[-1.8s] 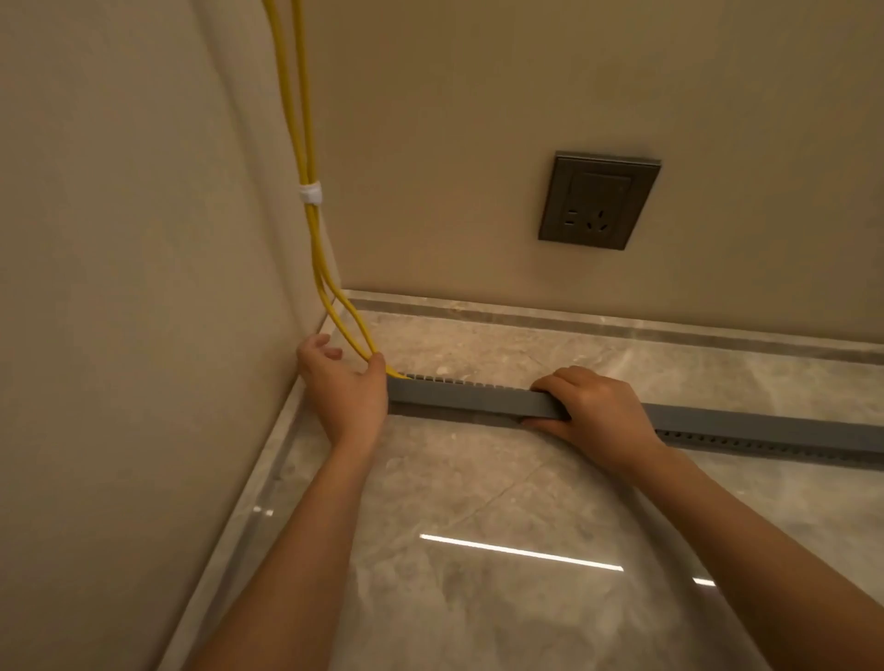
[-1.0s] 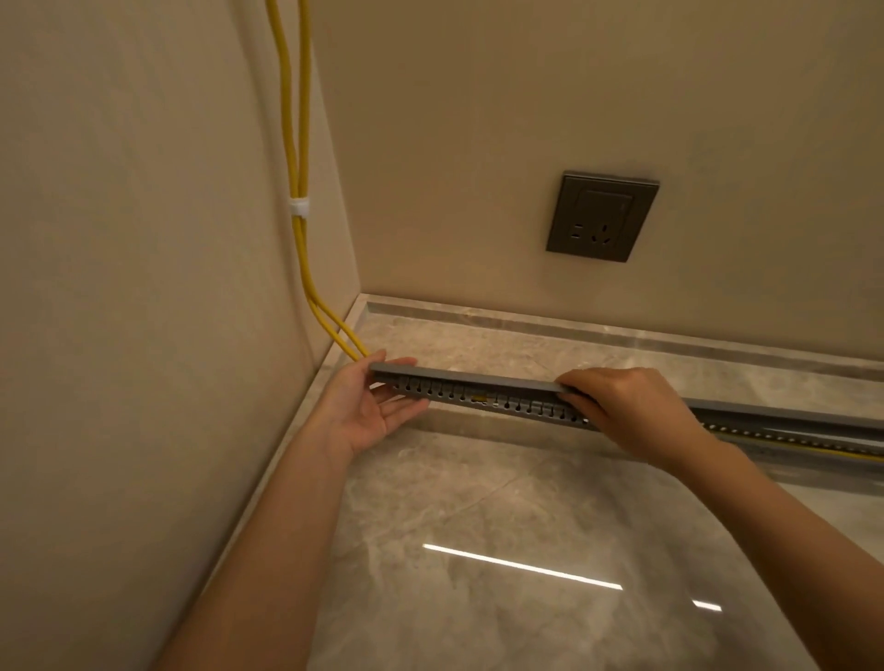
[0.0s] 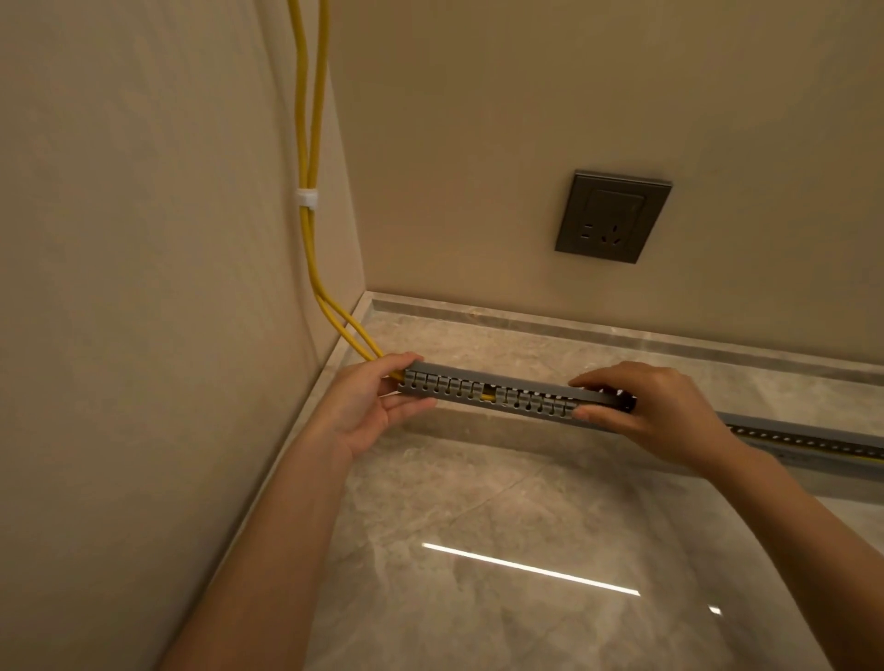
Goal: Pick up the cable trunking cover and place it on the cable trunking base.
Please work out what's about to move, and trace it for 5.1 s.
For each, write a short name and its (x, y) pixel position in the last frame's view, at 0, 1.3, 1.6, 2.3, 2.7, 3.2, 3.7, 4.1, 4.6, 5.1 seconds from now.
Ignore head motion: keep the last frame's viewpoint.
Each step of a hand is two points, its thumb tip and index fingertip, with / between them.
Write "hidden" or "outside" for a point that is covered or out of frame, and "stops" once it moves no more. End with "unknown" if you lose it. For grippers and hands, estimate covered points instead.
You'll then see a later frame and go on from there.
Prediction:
grey cable trunking cover: (739, 421) (763, 412) (777, 411) (756, 412) (757, 409) (761, 426) (739, 426) (720, 429) stops
grey slotted cable trunking base: (751, 444) (702, 432) (699, 434) (779, 439) (801, 444) (797, 457) (767, 453) (736, 453) (746, 460) (771, 462)
left hand: (418, 361)/(424, 363) (417, 355)/(423, 357) (419, 350)/(423, 353) (422, 355)/(423, 358) (419, 356)/(420, 358) (420, 365)/(421, 366) (421, 362)/(421, 364) (421, 364)/(422, 367) (419, 366)/(427, 387) (414, 353)/(428, 386)
right hand: (577, 408)/(565, 377) (581, 388)/(584, 376) (589, 386)/(591, 373) (582, 401)/(578, 372) (581, 400)/(579, 374) (578, 411)/(576, 384) (546, 389)/(543, 388) (429, 345)/(457, 395) (454, 364)/(462, 384) (444, 352)/(455, 378)

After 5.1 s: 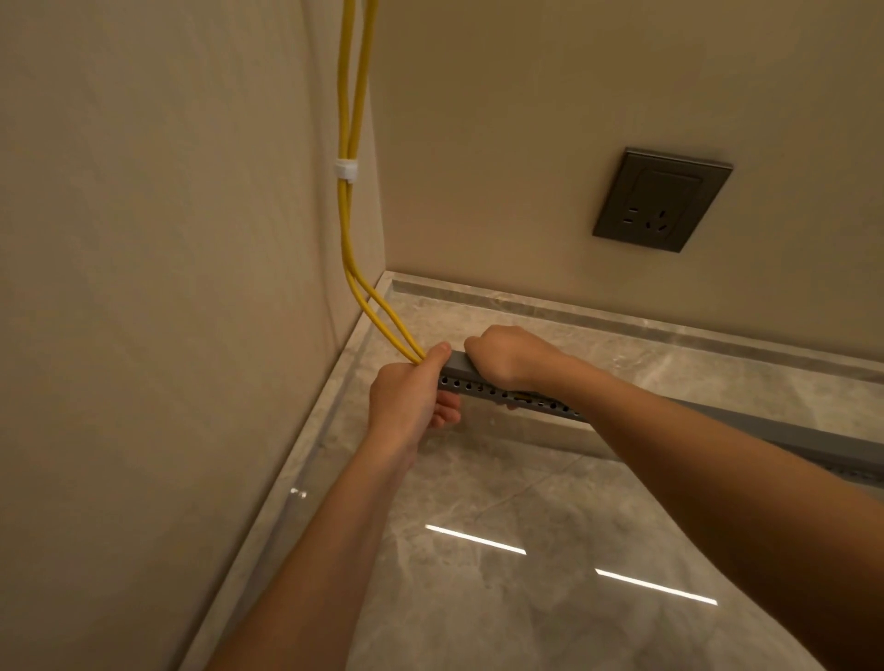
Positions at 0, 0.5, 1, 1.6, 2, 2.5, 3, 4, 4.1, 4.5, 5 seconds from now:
grey cable trunking cover: (767, 432) (770, 439) (773, 438) (825, 446) (776, 438) (765, 438) (762, 442) (754, 430) (753, 430) (751, 428) (739, 426)
grey slotted cable trunking base: (831, 473) (817, 473) (822, 475) (688, 444) (820, 472) (803, 472) (800, 475) (752, 453) (751, 454) (748, 451) (736, 447)
left hand: (441, 339)/(455, 374) (455, 342)/(481, 373) (450, 347)/(476, 365) (444, 343)/(458, 365) (496, 358)/(498, 395) (509, 366)/(514, 397) (499, 369)/(506, 396) (482, 359)/(488, 384) (484, 359)/(487, 382) (509, 362)/(501, 434) (531, 411)/(542, 392)
right hand: (471, 339)/(482, 367) (460, 339)/(481, 374) (453, 341)/(476, 375) (520, 350)/(546, 408) (516, 350)/(559, 404) (541, 362)/(555, 391) (531, 361)/(549, 392) (582, 403)/(572, 385) (588, 403)/(579, 389) (584, 413)/(573, 391) (583, 409)/(577, 388)

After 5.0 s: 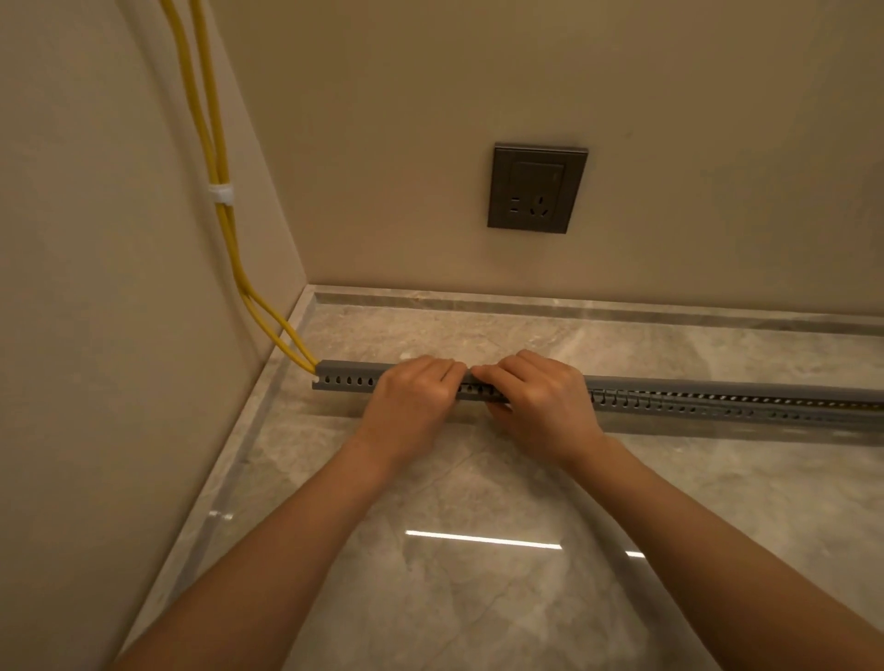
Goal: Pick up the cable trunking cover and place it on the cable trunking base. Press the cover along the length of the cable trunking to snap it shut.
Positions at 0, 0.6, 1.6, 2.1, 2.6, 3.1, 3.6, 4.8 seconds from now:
grey cable trunking cover: (624, 383) (635, 390) (636, 390) (636, 390) (616, 385) (601, 384) (634, 386) (623, 384)
grey slotted cable trunking base: (624, 403) (639, 409) (640, 409) (638, 407) (616, 403) (600, 401) (634, 403) (622, 399)
left hand: (447, 398)/(454, 379) (432, 417)/(439, 388) (487, 413)/(488, 391) (482, 420)/(485, 383) (508, 417)/(504, 400) (537, 378)/(537, 374) (528, 379)/(522, 369) (590, 377)/(583, 375)
right hand: (492, 388)/(483, 370) (526, 408)/(523, 381) (528, 407)/(524, 380) (561, 413)/(563, 381) (561, 407)/(560, 380) (553, 408)/(561, 385) (606, 393)/(590, 369) (609, 395)/(606, 378)

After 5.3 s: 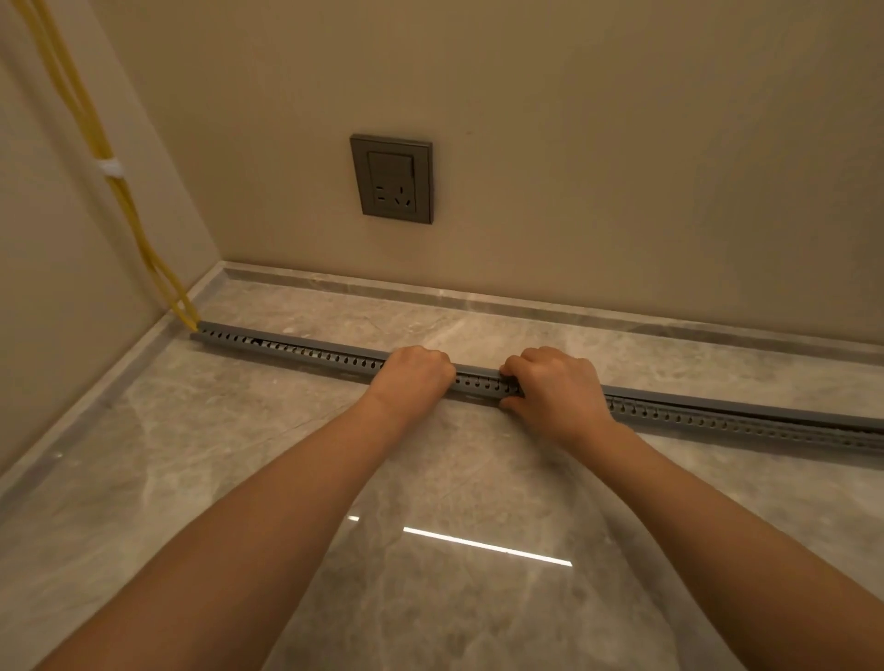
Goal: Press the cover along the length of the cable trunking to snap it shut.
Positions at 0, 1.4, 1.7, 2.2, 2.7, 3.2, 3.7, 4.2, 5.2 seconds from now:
grey cable trunking cover: (474, 372) (484, 373) (485, 372) (484, 372) (478, 368) (466, 366) (492, 369) (513, 369) (501, 367)
grey slotted cable trunking base: (474, 386) (484, 388) (484, 387) (483, 387) (474, 382) (462, 381) (484, 381) (512, 384) (499, 381)
left hand: (438, 366)/(436, 361) (493, 370)/(487, 364) (497, 379)/(486, 366) (499, 379)/(487, 370) (551, 374)/(550, 372) (551, 378)/(548, 373) (549, 384)/(542, 372) (596, 378)/(587, 378) (599, 384)/(588, 378)
right hand: (497, 388)/(501, 366) (510, 387)/(513, 370) (559, 396)/(556, 371) (553, 394)/(553, 373) (559, 386)/(564, 381) (593, 407)/(583, 375) (616, 399)/(613, 384) (623, 383)/(614, 383) (659, 407)/(653, 381)

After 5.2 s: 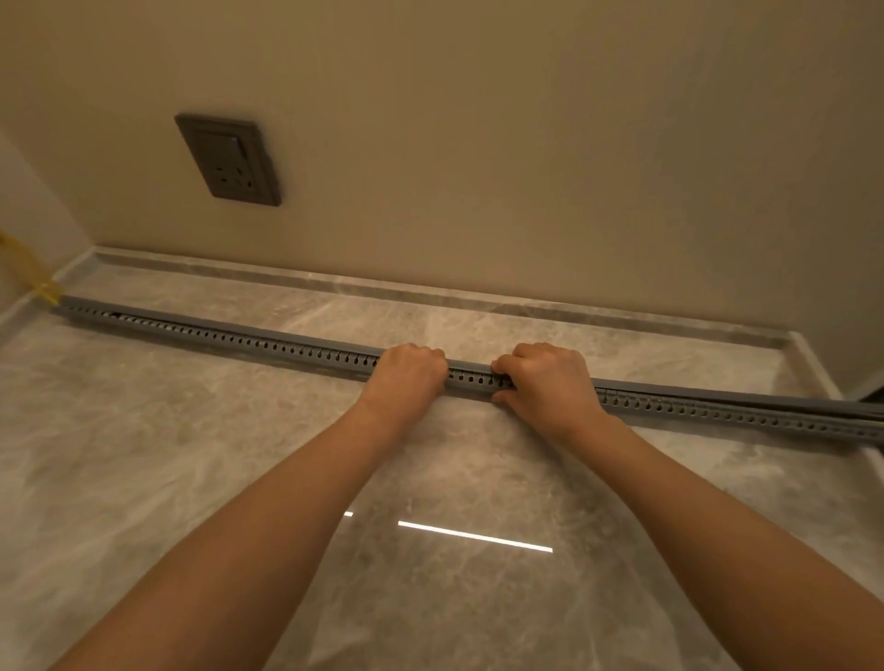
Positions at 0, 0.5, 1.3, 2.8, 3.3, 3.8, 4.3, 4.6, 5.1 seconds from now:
left hand: (438, 362)/(433, 357) (489, 368)/(486, 361) (489, 372)/(488, 361) (542, 377)/(542, 388) (533, 365)/(531, 379) (554, 399)/(555, 400) (553, 396)/(545, 385) (561, 396)/(561, 386) (561, 388)/(543, 380)
right hand: (489, 383)/(490, 359) (492, 374)/(495, 363) (548, 388)/(546, 361) (560, 402)/(564, 382) (551, 384)/(554, 363) (557, 391)/(554, 373) (567, 401)/(560, 382) (577, 396)/(562, 380) (580, 409)/(568, 383)

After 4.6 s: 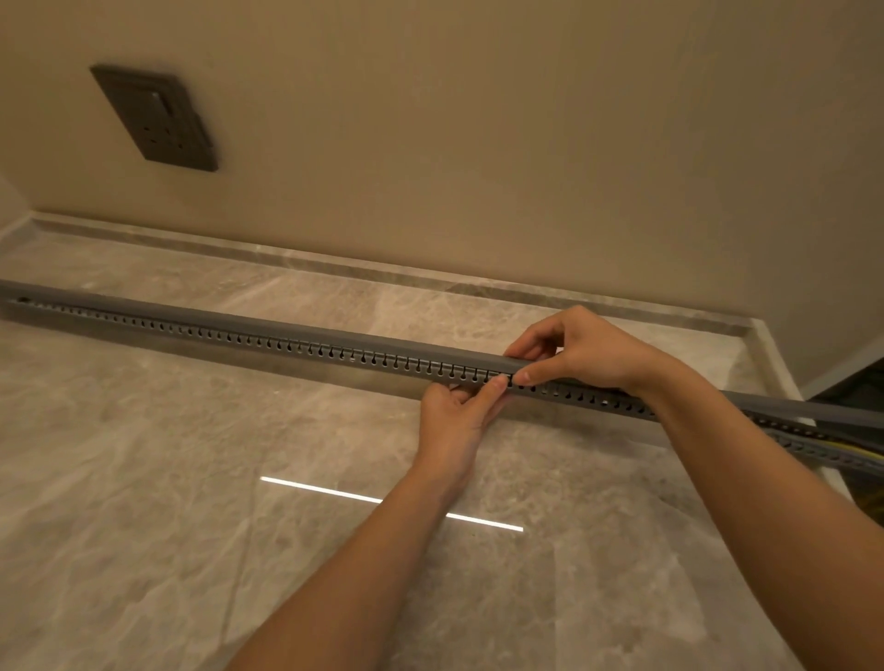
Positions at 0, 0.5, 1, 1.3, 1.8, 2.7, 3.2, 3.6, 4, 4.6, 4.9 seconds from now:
grey cable trunking cover: (269, 329) (259, 332) (259, 329) (259, 326) (264, 320) (270, 326) (277, 325) (285, 324) (289, 326) (311, 334) (306, 331)
grey slotted cable trunking base: (267, 344) (257, 347) (256, 344) (256, 342) (260, 335) (266, 340) (273, 339) (280, 339) (285, 340) (308, 351) (303, 346)
left hand: (502, 380)/(503, 370) (501, 373)/(487, 364) (501, 370)/(484, 364) (502, 377)/(503, 391) (480, 375)/(498, 365) (487, 363)/(503, 352) (525, 376)/(529, 367) (532, 399)/(540, 387) (529, 409)/(534, 386) (552, 387)/(543, 367) (596, 388)/(582, 371)
right hand: (515, 381)/(503, 364) (517, 394)/(508, 368) (517, 379)/(522, 358) (519, 379)/(521, 352) (523, 376)/(530, 363) (572, 407)/(581, 376) (571, 395)/(578, 371) (560, 389)/(571, 372) (616, 415)/(612, 380) (611, 402)/(608, 375) (618, 407)/(620, 389)

